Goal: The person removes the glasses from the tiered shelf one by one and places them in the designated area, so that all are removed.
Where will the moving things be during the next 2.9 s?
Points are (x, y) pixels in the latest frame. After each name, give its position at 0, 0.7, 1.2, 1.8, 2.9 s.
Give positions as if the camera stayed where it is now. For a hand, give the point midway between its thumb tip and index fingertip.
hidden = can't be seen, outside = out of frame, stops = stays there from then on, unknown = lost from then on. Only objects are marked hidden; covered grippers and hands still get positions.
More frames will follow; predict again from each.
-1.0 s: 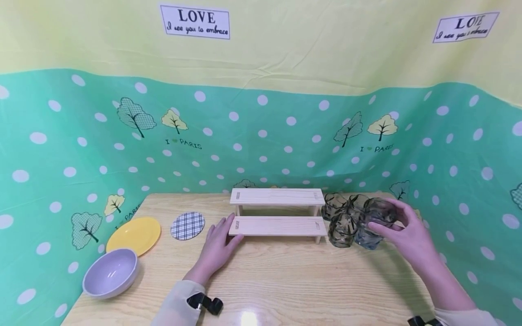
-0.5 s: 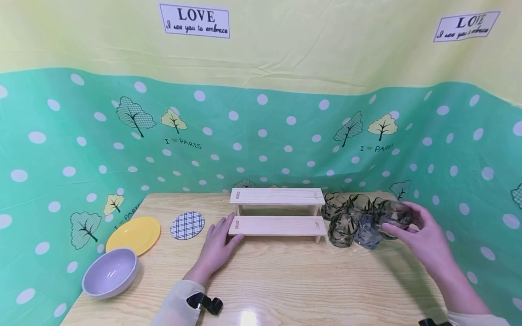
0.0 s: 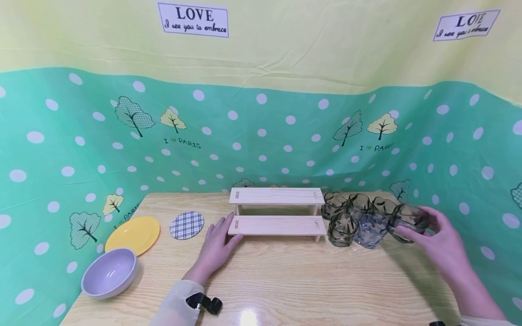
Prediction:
smoky gray glass tumbler: (407, 224) (412, 235) (406, 238) (401, 236) (399, 235)
right hand: (411, 217) (419, 229) (409, 232) (402, 232) (401, 227)

